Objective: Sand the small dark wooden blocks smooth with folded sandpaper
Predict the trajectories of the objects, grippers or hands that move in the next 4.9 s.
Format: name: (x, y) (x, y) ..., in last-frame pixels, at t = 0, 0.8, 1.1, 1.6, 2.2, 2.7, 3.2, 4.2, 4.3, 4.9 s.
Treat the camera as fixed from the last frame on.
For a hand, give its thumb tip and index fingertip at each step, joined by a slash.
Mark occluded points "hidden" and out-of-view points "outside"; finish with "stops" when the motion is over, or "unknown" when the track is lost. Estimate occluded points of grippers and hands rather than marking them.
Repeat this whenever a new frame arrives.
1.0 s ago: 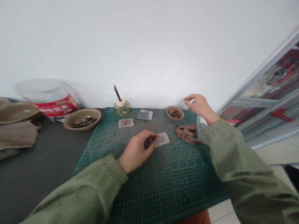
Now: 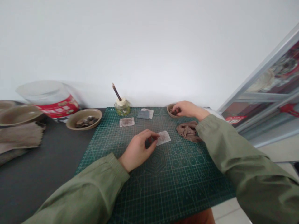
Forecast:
left hand: (156, 141)/(160, 138) (156, 141)/(160, 139) (157, 141)/(160, 139) (157, 142)/(161, 139) (150, 136)/(153, 130) (90, 119)/(87, 114) unknown

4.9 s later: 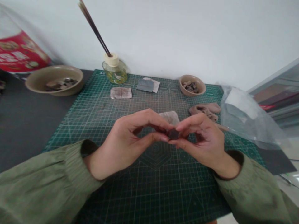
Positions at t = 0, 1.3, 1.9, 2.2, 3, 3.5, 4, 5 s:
crumpled brown cloth: (206, 111) (202, 113) (203, 100) (61, 90) outside stops
stained white sandpaper square: (170, 117) (170, 117) (170, 117) (170, 117) (170, 117) (171, 118) (152, 84) (143, 79)
small dark wooden block: (173, 134) (169, 137) (170, 152) hidden hidden hidden (177, 160) (174, 164)
left hand: (171, 137)/(173, 131) (171, 144)/(173, 135) (172, 163)/(174, 153) unknown
right hand: (168, 144)/(177, 132) (197, 111)/(199, 103) (201, 107)/(201, 98) outside (163, 81)/(157, 79) (170, 129)/(171, 113) (159, 87)/(164, 76) unknown

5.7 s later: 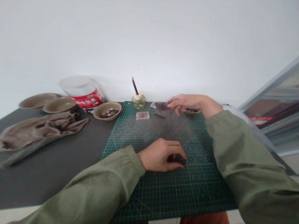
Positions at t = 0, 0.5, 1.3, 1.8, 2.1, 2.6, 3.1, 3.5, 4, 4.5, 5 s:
white-backed sandpaper square: (162, 106) (178, 121) (159, 108) stops
folded brown-stained sandpaper: (143, 116) (143, 116) (143, 116) (143, 116) (142, 116) (162, 121) (172, 130) stops
small dark wooden block: (183, 162) (182, 156) (182, 160) (182, 161) (181, 162) (182, 164) (182, 163) (181, 163) (179, 157) (177, 152) (177, 152)
small dark wooden block: hidden hidden hidden hidden hidden hidden hidden hidden (184, 115) (178, 136) (178, 135)
left hand: (184, 168)/(185, 162) (183, 163)/(184, 157) (183, 166)/(184, 161) (182, 167)/(183, 162) (183, 168)/(184, 163) (182, 171)/(184, 165) (182, 169)/(183, 164) (181, 169)/(183, 164) (181, 149)/(180, 130) (177, 140)/(179, 134) (177, 140)/(178, 133)
right hand: (167, 108)/(167, 109) (185, 127)/(181, 117) (160, 110)/(165, 108) (149, 112)/(150, 108) (143, 121)/(140, 113) (161, 126)/(155, 118) (194, 107)/(187, 106) (192, 110)/(188, 111) (185, 116)/(182, 116) (178, 140)/(178, 136) (179, 144)/(181, 132)

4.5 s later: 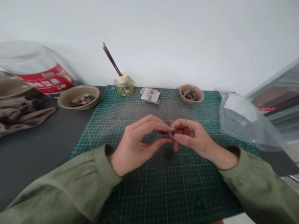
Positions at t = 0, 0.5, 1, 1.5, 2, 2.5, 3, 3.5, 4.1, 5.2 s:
small dark wooden block: (171, 134) (172, 133) (173, 131) (173, 133) (173, 134) (174, 134) (174, 134) (176, 137) (177, 142) (176, 140)
left hand: (171, 140)/(173, 132) (170, 140)/(171, 131) (173, 135)/(173, 130) (173, 138)/(174, 132) (175, 137)/(176, 132) (173, 136)/(178, 130) (174, 140)/(176, 132) (176, 142)/(175, 136) (178, 150)/(184, 137) (177, 146)/(183, 134)
right hand: (172, 140)/(171, 134) (173, 145)/(176, 131) (173, 137)/(176, 130) (174, 139)/(176, 134) (176, 138)/(176, 134) (176, 137)/(178, 134) (177, 137)/(179, 133) (176, 140)/(179, 135) (176, 146)/(182, 145) (177, 145)/(182, 141)

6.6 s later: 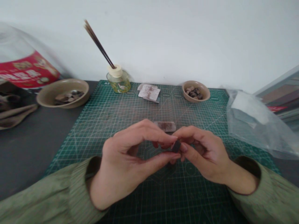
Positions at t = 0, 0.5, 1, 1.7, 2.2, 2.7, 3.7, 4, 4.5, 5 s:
small dark wooden block: (176, 146) (176, 146) (176, 147) (175, 150) (174, 152) (176, 152) (177, 154) (177, 154) (195, 116) (203, 85)
left hand: (178, 157)/(176, 146) (176, 157)/(175, 143) (177, 157)/(175, 145) (177, 160)/(176, 149) (178, 160)/(177, 149) (180, 163)/(178, 150) (184, 165)/(171, 152) (182, 165)/(171, 153) (176, 155)/(178, 140) (175, 167)/(180, 158)
right hand: (175, 152)/(170, 144) (177, 153)/(174, 146) (178, 152)/(178, 148) (195, 156)/(188, 155) (195, 158)/(177, 158) (194, 152)/(183, 145) (178, 159)/(175, 148) (179, 158)/(176, 148) (193, 124)/(202, 115) (207, 92)/(201, 89)

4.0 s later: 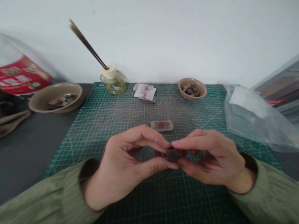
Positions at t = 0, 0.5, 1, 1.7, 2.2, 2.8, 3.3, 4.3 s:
folded brown-stained sandpaper: (162, 126) (162, 126) (162, 126) (162, 126) (162, 126) (162, 126) (162, 126) (172, 139)
small dark wooden block: (173, 154) (190, 114) (199, 81) hidden hidden hidden hidden hidden
left hand: (179, 165)/(166, 154) (173, 155)/(174, 139) (173, 167)/(177, 157) (166, 167)/(173, 162) (167, 167)/(174, 163) (168, 155)/(172, 150) (164, 142)/(169, 130) (163, 147)/(172, 139)
right hand: (175, 158)/(170, 148) (189, 122)/(197, 112) (204, 88)/(198, 86) (206, 88)/(202, 89) (191, 87)/(187, 88) (181, 126)/(178, 123) (173, 124)/(171, 120) (169, 136)/(170, 130)

